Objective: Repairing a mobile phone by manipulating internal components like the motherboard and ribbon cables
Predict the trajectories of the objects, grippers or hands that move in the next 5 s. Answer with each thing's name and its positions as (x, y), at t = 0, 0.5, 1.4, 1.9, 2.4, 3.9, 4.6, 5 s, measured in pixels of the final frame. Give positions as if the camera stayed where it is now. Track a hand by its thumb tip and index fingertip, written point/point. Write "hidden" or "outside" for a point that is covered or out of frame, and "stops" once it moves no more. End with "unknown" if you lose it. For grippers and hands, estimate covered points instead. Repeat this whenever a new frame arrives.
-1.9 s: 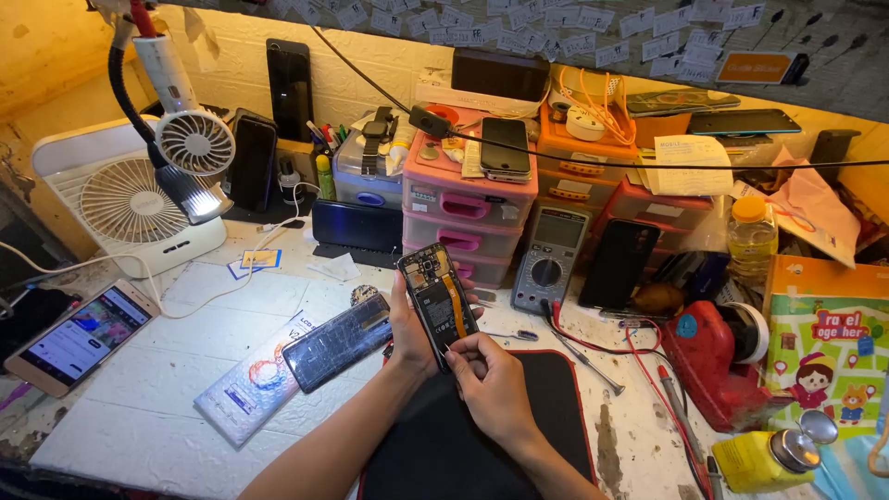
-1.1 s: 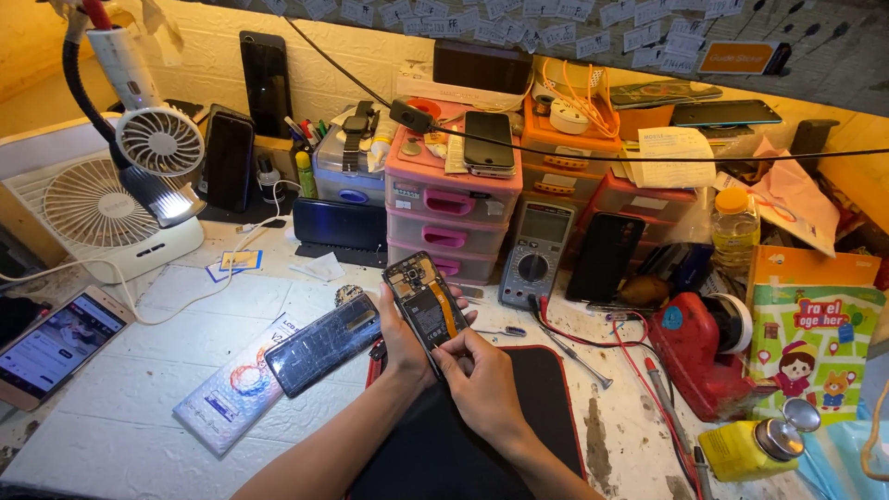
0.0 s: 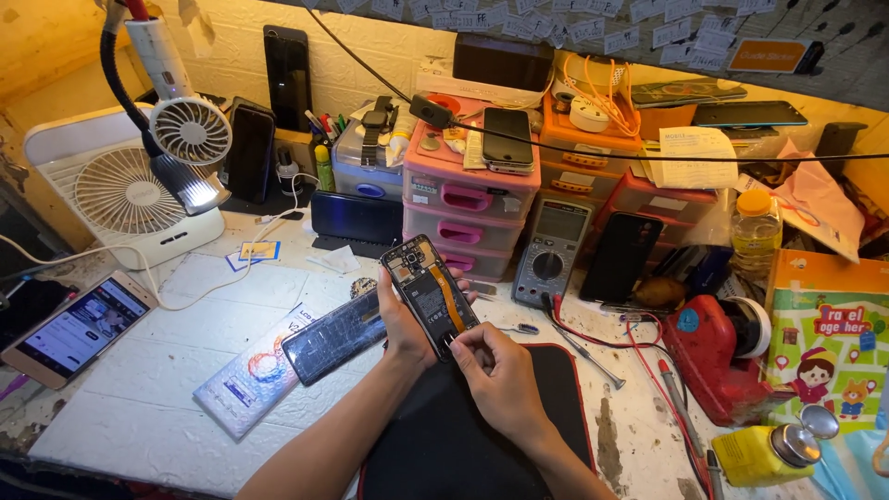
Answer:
opened phone with orange ribbon cable: (432, 296) (447, 304) (452, 307) (447, 307) (466, 316) (449, 309) (454, 308) (464, 317)
small metal pry tool: (456, 343) (462, 348) (469, 341) (467, 346) (479, 342) (471, 352) (474, 351) (481, 345)
left hand: (379, 268)/(446, 263) (407, 270)/(465, 276) (408, 274)/(470, 274) (411, 270)/(465, 278) (432, 279)/(487, 291) (411, 272)/(469, 275) (418, 276)/(472, 280) (436, 288)/(491, 311)
right hand: (452, 347)/(453, 349) (445, 351)/(449, 341) (444, 349)/(456, 346) (448, 353)/(458, 352) (454, 342)/(467, 351) (445, 356)/(460, 364) (448, 354)/(462, 362) (457, 349)/(472, 356)

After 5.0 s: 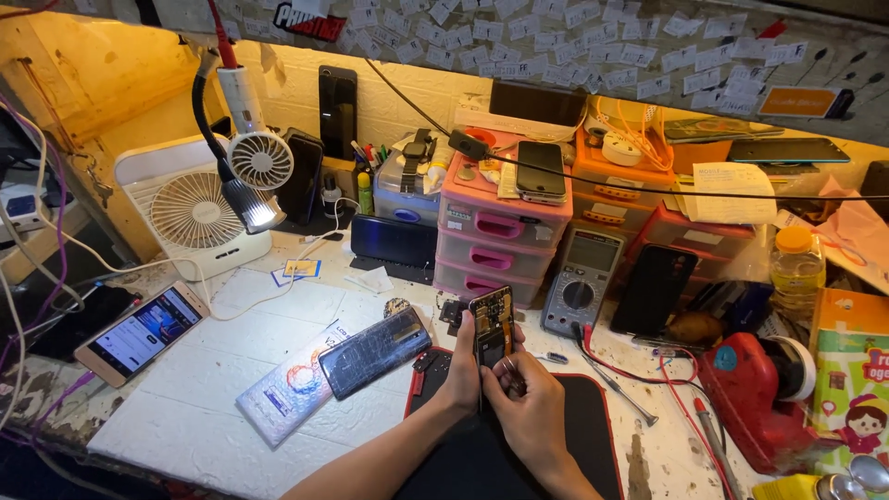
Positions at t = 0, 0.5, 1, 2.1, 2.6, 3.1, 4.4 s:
left hand: (467, 312)/(519, 337) (474, 316)/(522, 340) (473, 325)/(498, 325) (451, 302)/(496, 307) (471, 308)/(519, 324) (469, 309)/(514, 333) (456, 301)/(502, 309)

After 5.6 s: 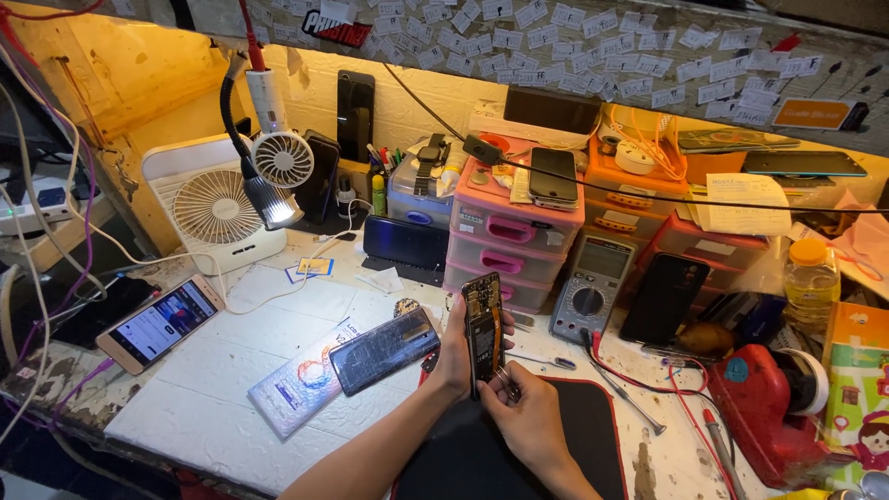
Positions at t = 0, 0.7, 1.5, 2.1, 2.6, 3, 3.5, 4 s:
opened phone with orange ribbon cable: (485, 332) (488, 334) (506, 348) (505, 348) (496, 345) (512, 355) (513, 353) (494, 341)
small metal pry tool: (506, 381) (507, 380) (520, 368) (516, 366) (512, 369) (526, 368) (523, 368) (511, 372)
left hand: (459, 297)/(506, 303) (461, 300)/(509, 308) (481, 315)/(529, 344) (480, 317)/(527, 330) (470, 310)/(518, 328) (474, 312)/(527, 332) (492, 318)/(535, 343) (466, 307)/(513, 314)
right hand: (480, 386)/(494, 399) (480, 385)/(493, 396) (493, 367)/(503, 379) (492, 360)/(503, 374) (486, 371)/(498, 384) (502, 356)/(509, 372) (502, 359)/(512, 375) (484, 374)/(497, 385)

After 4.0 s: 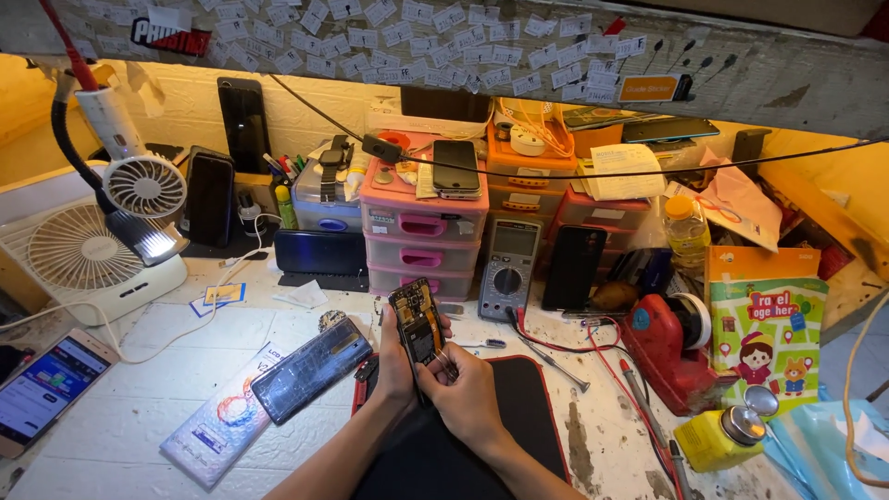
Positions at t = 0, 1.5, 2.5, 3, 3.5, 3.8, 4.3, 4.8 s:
opened phone with orange ribbon cable: (421, 335) (433, 356) (428, 351) (433, 356) stops
small metal pry tool: (442, 361) hidden (434, 340) (427, 340) (429, 347) (429, 349) (425, 347) (432, 337)
left hand: (387, 307)/(436, 304) (397, 310)/(459, 323) (391, 308)/(450, 315) (400, 306)/(460, 320) (405, 306)/(463, 322) stops
right hand: (416, 369)/(430, 378) (458, 337)/(456, 364) (431, 353)/(428, 330) (436, 352)/(430, 333) (437, 356)/(426, 335) (437, 356)/(426, 336) (440, 355)/(429, 339) (443, 345)/(436, 334)

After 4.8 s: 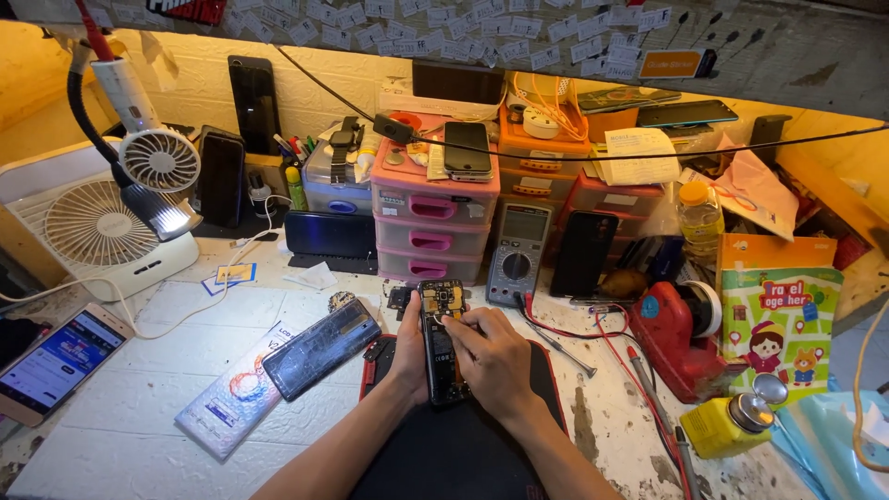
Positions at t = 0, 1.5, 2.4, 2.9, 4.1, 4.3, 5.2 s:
opened phone with orange ribbon cable: (444, 342) (444, 337) (422, 318) (407, 307) (407, 305) (406, 306) (434, 330)
small metal pry tool: (442, 321) (483, 322) (495, 333) (466, 304) (456, 329) (457, 331) (475, 328)
left hand: (417, 292)/(466, 307) (412, 288)/(466, 307) (379, 277)/(443, 281) (358, 271)/(425, 269) (409, 290)/(418, 279) (409, 290)/(423, 282) (439, 315)/(426, 308)
right hand: (453, 328)/(446, 317) (476, 322)/(483, 329) (488, 330)/(494, 346) (474, 323)/(470, 297) (460, 336)/(449, 325) (459, 338)/(450, 326) (463, 326)/(466, 327)

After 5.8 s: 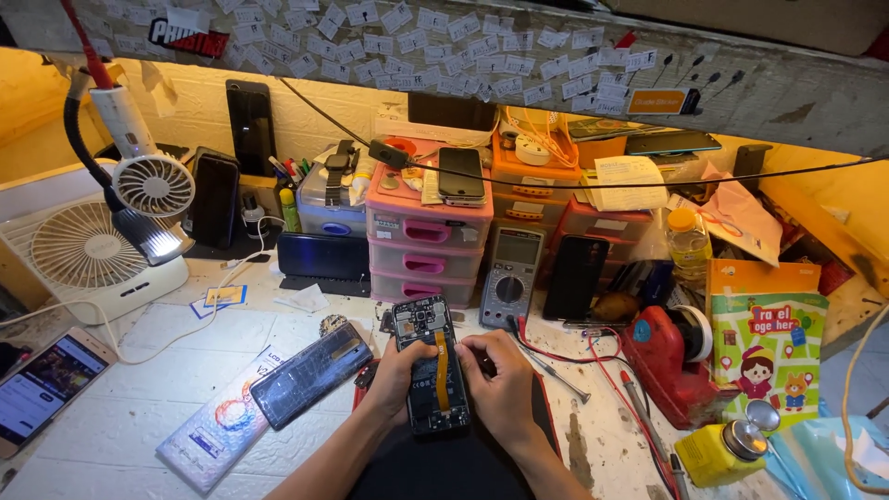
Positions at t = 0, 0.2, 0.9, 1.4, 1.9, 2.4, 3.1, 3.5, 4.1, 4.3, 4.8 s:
opened phone with orange ribbon cable: (431, 364) (432, 363) (434, 366) (446, 378) (441, 376) (433, 369) stops
left hand: (434, 348)/(420, 340) (434, 347)/(423, 339) (445, 348)/(431, 331) (466, 364)/(461, 341) (468, 358)/(462, 351) (450, 349)/(441, 337) (453, 351)/(439, 339) (451, 350)/(441, 340) (450, 349)/(439, 336) stops
right hand: (457, 350)/(459, 348) (458, 351)/(458, 341) (461, 350)/(461, 344) (475, 338)/(474, 332) (465, 340)/(467, 342) (459, 353)/(462, 352) stops

